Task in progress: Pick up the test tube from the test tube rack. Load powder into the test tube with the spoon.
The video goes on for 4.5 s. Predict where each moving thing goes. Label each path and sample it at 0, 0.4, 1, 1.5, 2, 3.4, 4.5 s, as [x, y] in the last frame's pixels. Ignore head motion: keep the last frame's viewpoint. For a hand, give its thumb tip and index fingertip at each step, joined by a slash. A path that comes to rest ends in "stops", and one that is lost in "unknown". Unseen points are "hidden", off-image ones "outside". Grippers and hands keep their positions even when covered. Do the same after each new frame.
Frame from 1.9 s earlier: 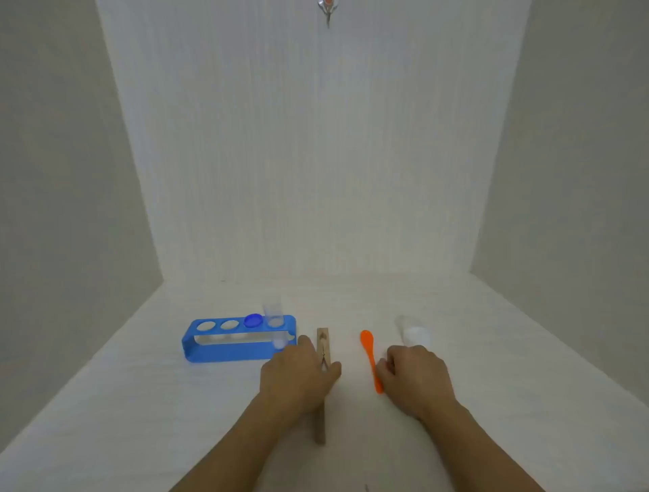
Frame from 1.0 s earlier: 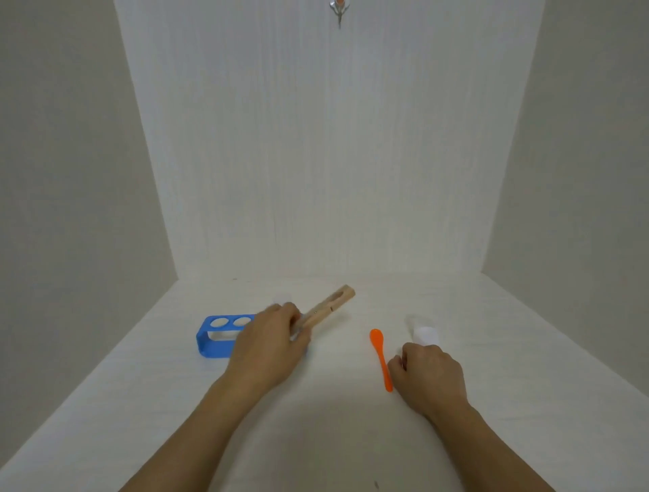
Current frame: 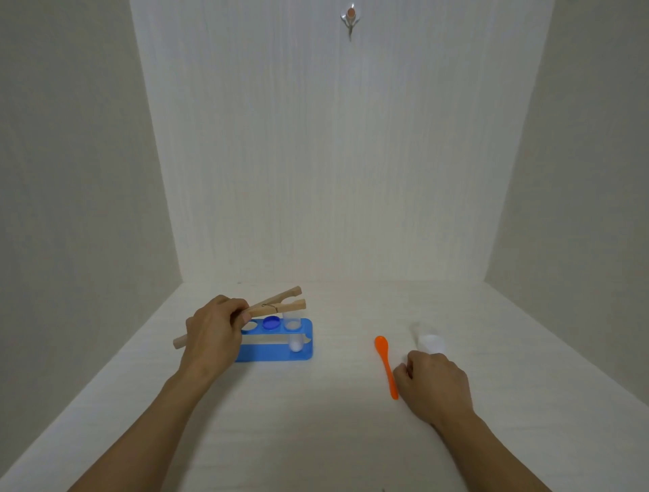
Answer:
wooden test tube clamp: [243, 315] [246, 321] [248, 325] [247, 308] [268, 286] [363, 332] [373, 334]
clear plastic test tube: [293, 325] [293, 325] [295, 326] [294, 312] [314, 284] [381, 306] [388, 306]
orange plastic spoon: [387, 366] [387, 366] [387, 366] [387, 366] [387, 366] [391, 359] [454, 301]
left hand: [243, 308]/[250, 315] [246, 315]/[252, 321] [250, 317]/[253, 322] [246, 299]/[250, 306] [271, 276]/[268, 283] [365, 332]/[361, 314] [372, 336]/[370, 317]
right hand: [405, 362]/[417, 382] [405, 361]/[416, 382] [405, 361]/[416, 382] [404, 361]/[415, 382] [399, 357]/[414, 382] [393, 366]/[405, 377] [462, 285]/[458, 297]

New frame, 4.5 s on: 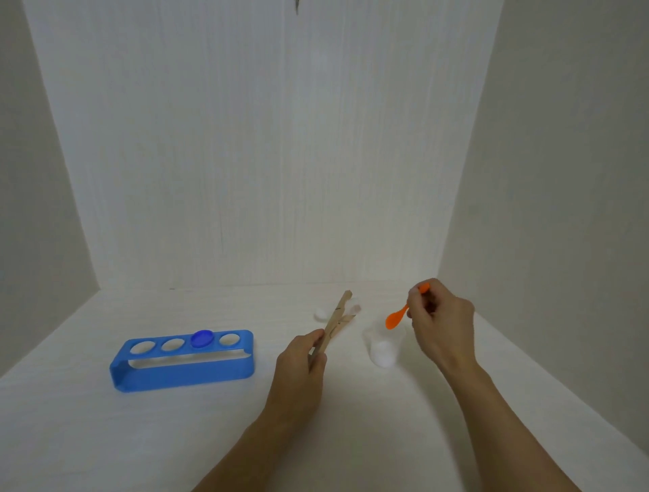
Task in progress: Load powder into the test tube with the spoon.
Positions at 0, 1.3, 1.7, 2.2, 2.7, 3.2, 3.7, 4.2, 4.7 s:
orange plastic spoon: [407, 306] [405, 326] [416, 322] [414, 308] [400, 307] [386, 306] [386, 307] [417, 311] [402, 328]
right hand: [416, 290]/[411, 302] [419, 318]/[410, 326] [441, 318]/[431, 320] [434, 308]/[424, 308] [418, 302]/[407, 308] [400, 305]/[393, 305] [402, 312]/[394, 307] [432, 304]/[425, 310] [414, 316]/[409, 327]

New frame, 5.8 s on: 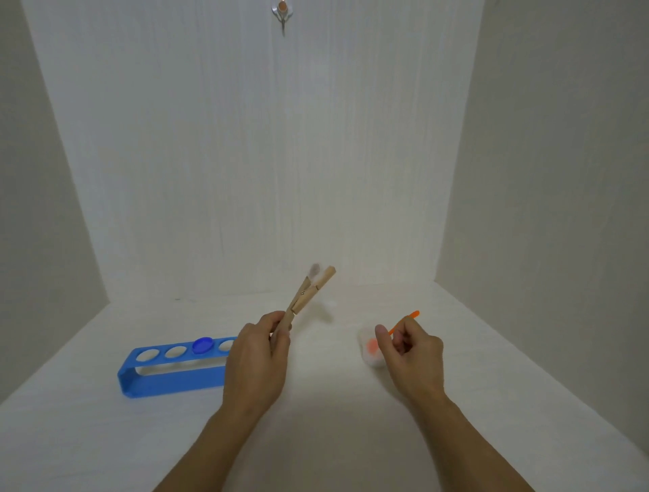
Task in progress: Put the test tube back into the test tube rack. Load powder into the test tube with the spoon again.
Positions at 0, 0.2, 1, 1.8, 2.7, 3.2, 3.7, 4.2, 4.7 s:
wooden test tube clamp: [284, 322] [265, 314] [144, 306] [161, 335] [166, 345] stops
clear plastic test tube: [310, 285] [299, 281] [224, 300] [228, 338] [231, 351] stops
left hand: [286, 321]/[286, 313] [265, 311]/[270, 311] [129, 304]/[145, 304] [139, 333]/[160, 335] [145, 345]/[166, 343] [193, 335]/[204, 323] [301, 362]/[306, 367] [293, 369]/[295, 379] [290, 366]/[293, 376]
right hand: [378, 329]/[400, 349] [361, 341]/[388, 357] [325, 384]/[352, 388] [325, 385]/[353, 387] [325, 385]/[354, 388] [326, 384]/[352, 386] [329, 376]/[344, 381] [416, 309]/[415, 309] [407, 309]/[399, 309]

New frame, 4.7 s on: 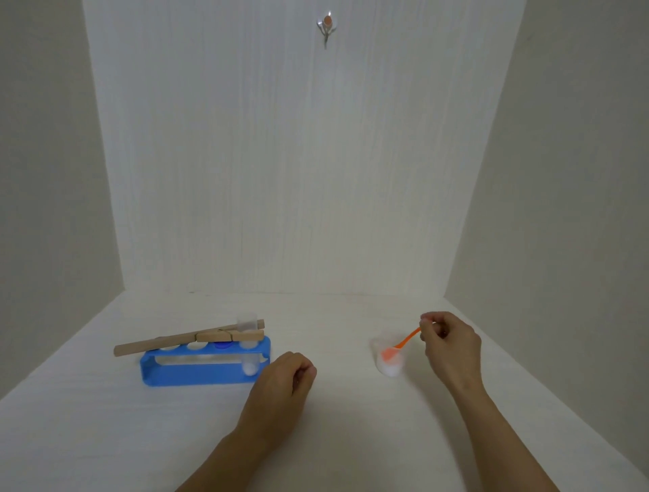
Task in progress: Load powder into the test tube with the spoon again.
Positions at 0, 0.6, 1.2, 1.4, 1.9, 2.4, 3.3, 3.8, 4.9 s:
orange plastic spoon: [410, 338] [418, 324] [426, 325] [413, 319] [368, 385] [360, 397] stops
left hand: [309, 368]/[312, 378] [308, 367]/[309, 379] [307, 367]/[308, 380] [308, 366]/[308, 376] [310, 368]/[310, 378] [311, 369]/[312, 379] [312, 368]/[313, 376] [311, 369]/[313, 375] [270, 344]/[273, 346]
right hand: [425, 322]/[418, 321] [433, 318]/[423, 317] [457, 317]/[449, 316] [437, 336]/[432, 336] [377, 425]/[375, 415] [364, 420]/[366, 425] [362, 416]/[368, 420] [366, 410]/[370, 414] [374, 387]/[370, 402]

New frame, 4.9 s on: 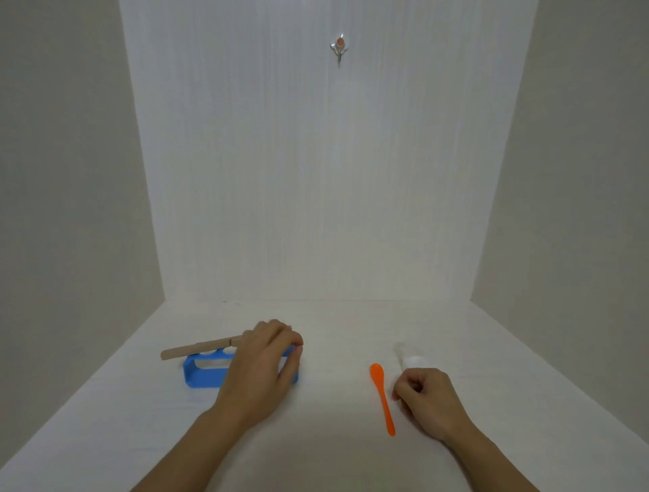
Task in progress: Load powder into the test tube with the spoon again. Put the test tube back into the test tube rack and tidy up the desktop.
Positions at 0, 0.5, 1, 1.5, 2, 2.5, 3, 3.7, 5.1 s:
wooden test tube clamp: [227, 343] [233, 342] [236, 341] [235, 342] [231, 343] [231, 340] [230, 332] [230, 328] [331, 339]
left hand: [299, 347]/[301, 349] [245, 331]/[250, 314] [240, 332]/[247, 325] [233, 332]/[247, 336] [228, 335]/[246, 340] [231, 332]/[244, 334] [226, 329]/[241, 327] [225, 323]/[235, 324] [334, 330]/[330, 310]

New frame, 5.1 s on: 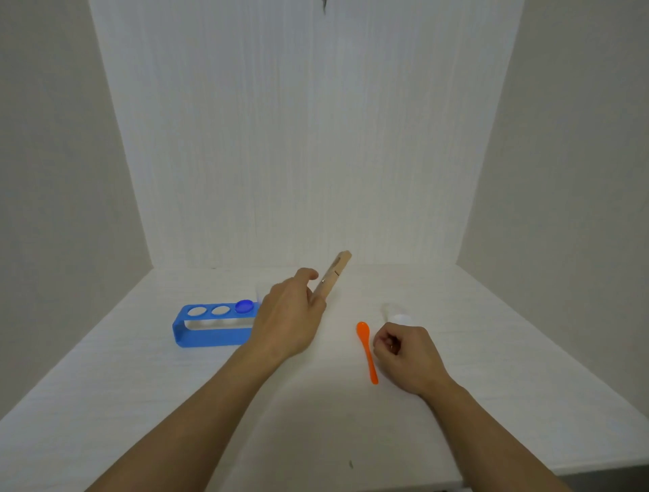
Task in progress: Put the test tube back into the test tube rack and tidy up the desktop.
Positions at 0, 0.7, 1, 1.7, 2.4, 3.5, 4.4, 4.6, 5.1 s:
wooden test tube clamp: [316, 296] [324, 371] stops
small clear beaker of white powder: [398, 317] [398, 317] [398, 317] [398, 317] [398, 317] [410, 323] [406, 318] stops
left hand: [319, 288]/[316, 270] [336, 347]/[334, 323] [335, 346]/[332, 329] [335, 350]/[329, 327] [374, 337]/[380, 335] [414, 339]/[415, 316] [389, 388]/[368, 346] [388, 390]/[367, 361] [389, 383]/[369, 365]
right hand: [381, 345]/[379, 353] [381, 345]/[380, 354] [381, 345]/[380, 354] [381, 345]/[379, 354] [440, 311]/[433, 302] [431, 319]/[419, 313] [374, 343]/[385, 349] [372, 351]/[384, 361] [374, 357]/[381, 362]

